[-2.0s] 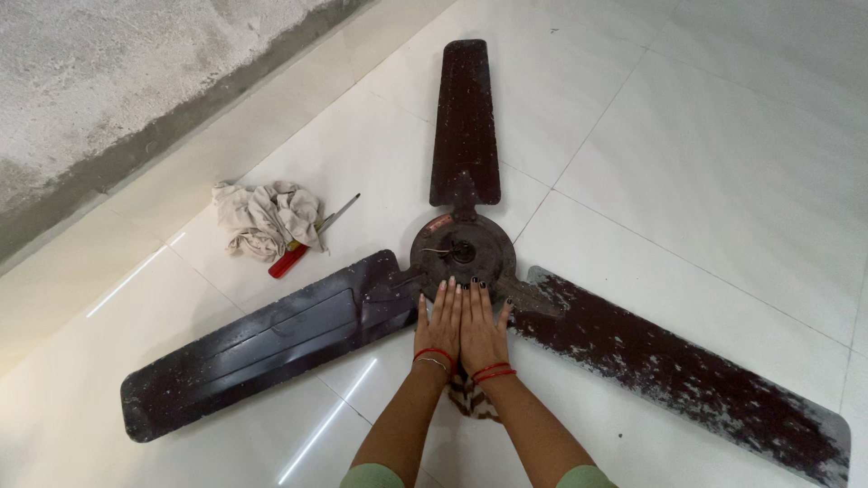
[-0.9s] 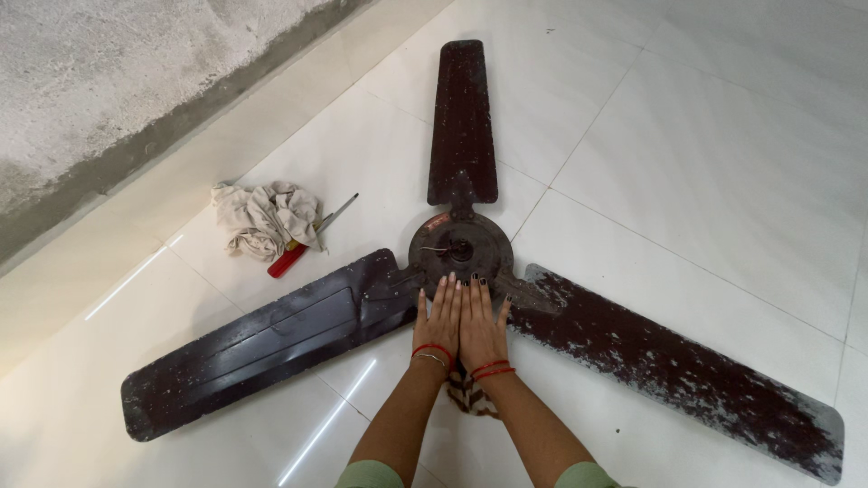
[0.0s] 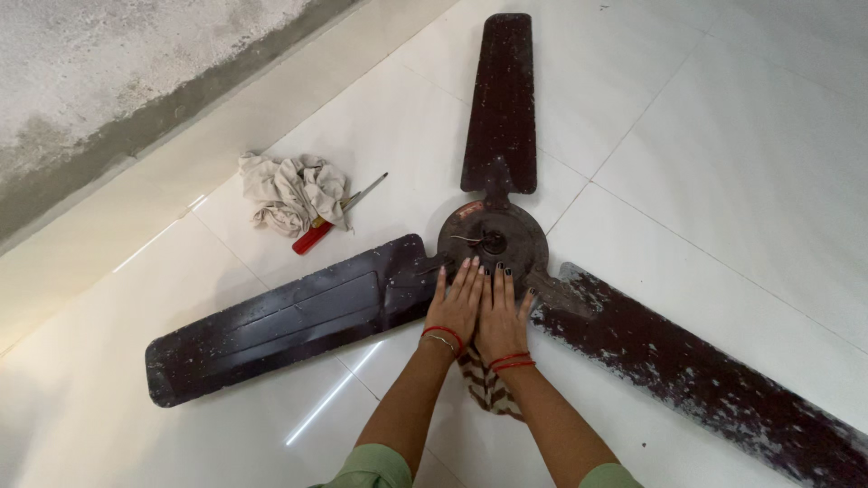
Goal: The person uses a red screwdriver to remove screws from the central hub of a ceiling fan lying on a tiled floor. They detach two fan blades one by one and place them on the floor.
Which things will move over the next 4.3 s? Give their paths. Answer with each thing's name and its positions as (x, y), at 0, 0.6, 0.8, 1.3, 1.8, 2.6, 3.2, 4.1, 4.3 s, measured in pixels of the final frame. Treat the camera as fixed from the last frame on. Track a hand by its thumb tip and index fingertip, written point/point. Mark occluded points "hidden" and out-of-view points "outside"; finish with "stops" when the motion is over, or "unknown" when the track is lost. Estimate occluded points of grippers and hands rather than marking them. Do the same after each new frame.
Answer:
red-handled screwdriver: (320, 230) (320, 230) (316, 223) (317, 228) (342, 209) (457, 213) (512, 223) (498, 231) (498, 230)
left hand: (473, 306)/(480, 268) (329, 250)/(310, 227) (311, 252)/(296, 236) (315, 249)/(301, 245) (323, 216)/(319, 217) (480, 215)/(461, 167) (431, 216)/(385, 187) (436, 313)/(395, 241) (437, 312)/(395, 241)
right hand: (473, 320)/(490, 278) (458, 318)/(472, 278) (457, 316)/(471, 278) (454, 317)/(469, 278) (451, 320)/(467, 278) (477, 238)/(481, 201) (507, 224)/(515, 203) (496, 238)/(499, 218) (495, 238)/(500, 220)

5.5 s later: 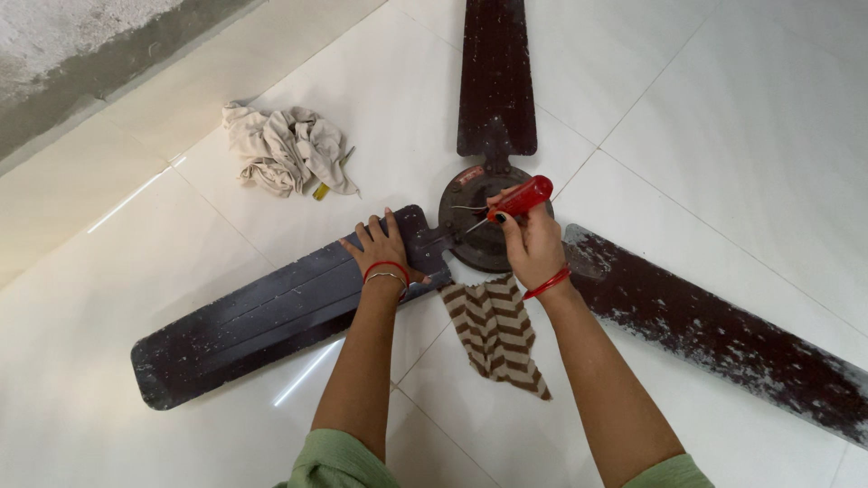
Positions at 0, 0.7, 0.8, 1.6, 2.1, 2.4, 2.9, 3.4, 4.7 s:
red-handled screwdriver: (513, 203) (518, 201) (519, 202) (499, 188) (508, 193) (500, 189) stops
left hand: (429, 286)/(384, 209) (430, 285)/(384, 208) (430, 284)/(383, 208) (471, 250)/(436, 170) (484, 215)/(492, 196) (492, 220)/(494, 189) (501, 211)/(509, 186) (489, 204)/(496, 177) (489, 208)/(495, 181)
right hand: (504, 214)/(506, 195) (511, 210)/(512, 191) (511, 210)/(513, 191) (492, 203)/(491, 180) (504, 176)/(515, 153) (494, 179)/(507, 160) (499, 172)/(514, 157) (503, 183)/(507, 157) (505, 188)/(508, 161)

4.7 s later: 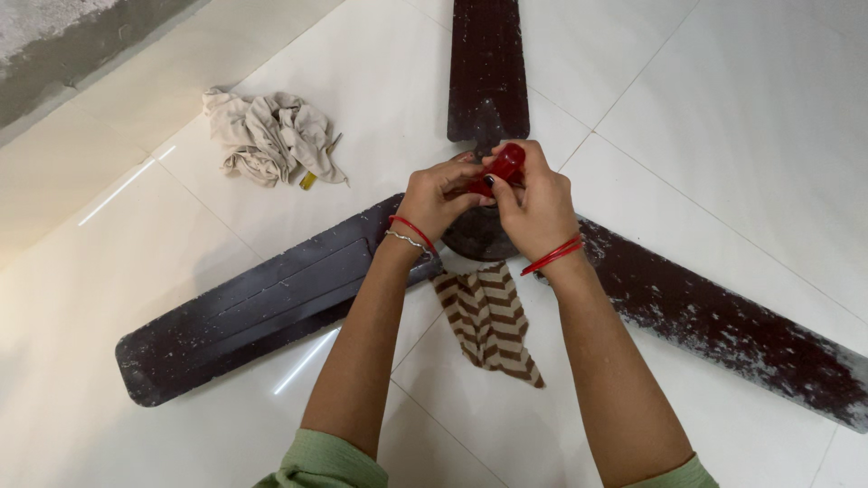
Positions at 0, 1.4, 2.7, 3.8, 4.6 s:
red-handled screwdriver: (495, 174) (491, 175) (455, 179) (463, 170) (479, 173)
left hand: (480, 200)/(486, 171) (480, 202)/(477, 172) (431, 295)/(417, 207) (470, 191)/(456, 166) (476, 202)/(478, 155)
right hand: (496, 179)/(499, 150) (481, 178)/(494, 148) (437, 192)/(443, 180) (468, 182)/(469, 148) (482, 182)/(464, 127)

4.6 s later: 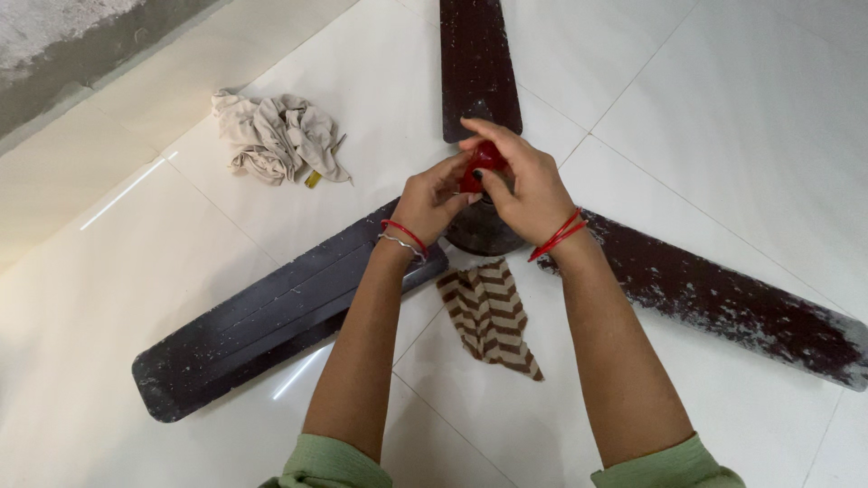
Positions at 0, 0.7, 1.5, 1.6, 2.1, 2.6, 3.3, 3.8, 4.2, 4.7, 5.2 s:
right hand: (481, 174)/(464, 122) (466, 184)/(450, 142) (468, 165)/(476, 119) (468, 167)/(469, 115) (478, 171)/(470, 118) (483, 166)/(471, 120) (484, 180)/(459, 122) (477, 176)/(458, 118) (473, 170)/(445, 144) (475, 174)/(456, 129) (475, 176)/(477, 113)

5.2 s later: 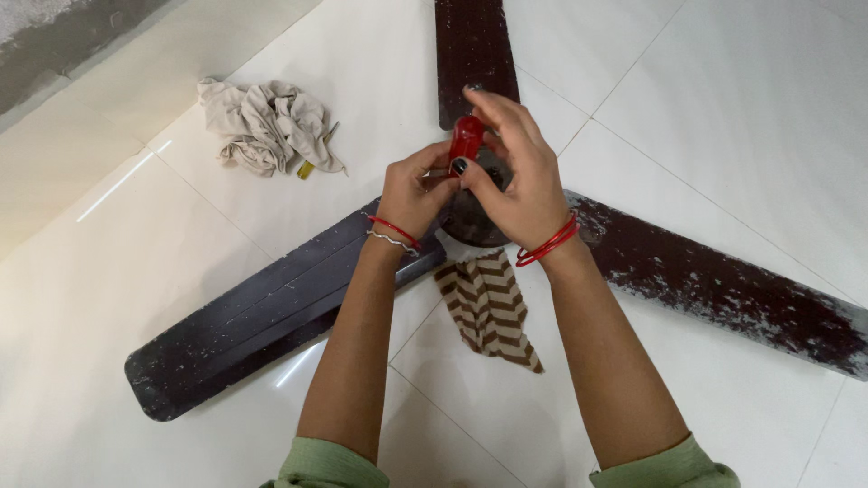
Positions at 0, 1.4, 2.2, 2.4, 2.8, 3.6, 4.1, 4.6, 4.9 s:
red-handled screwdriver: (462, 149) (395, 141) (414, 146) (415, 147) (437, 157) (444, 143) stops
brown zigzag-striped cloth: (487, 308) (487, 297) (513, 303) stops
left hand: (459, 182)/(461, 139) (416, 152)/(394, 126) (433, 160)/(413, 130) (433, 162)/(416, 133) (441, 172)/(435, 139) (445, 168)/(435, 131) (444, 175)/(436, 138) stops
right hand: (472, 166)/(474, 98) (471, 307)/(456, 299) (465, 330)/(459, 331) (458, 315)/(454, 305) (470, 181)/(475, 147) (443, 153)/(452, 115) (445, 157)/(452, 119) stops

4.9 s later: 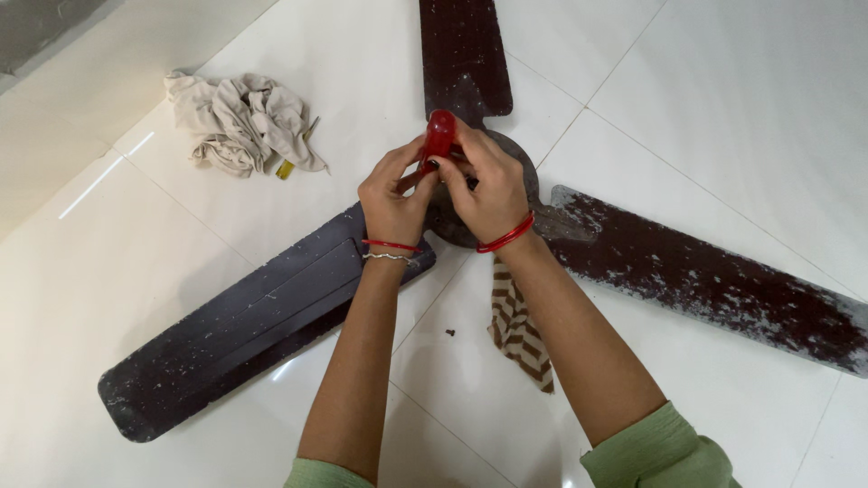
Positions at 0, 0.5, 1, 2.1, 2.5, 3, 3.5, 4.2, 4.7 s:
red-handled screwdriver: (435, 144) (439, 144) (440, 143) (443, 141) (441, 144) (447, 143) (447, 145) (453, 154) (443, 148)
left hand: (436, 172)/(427, 132) (436, 173)/(429, 133) (437, 172)/(430, 132) (439, 174)/(432, 133) (439, 174)/(432, 133) (444, 177)/(430, 123) (439, 180)/(438, 147) (444, 187)/(443, 138) (438, 175)/(427, 149)

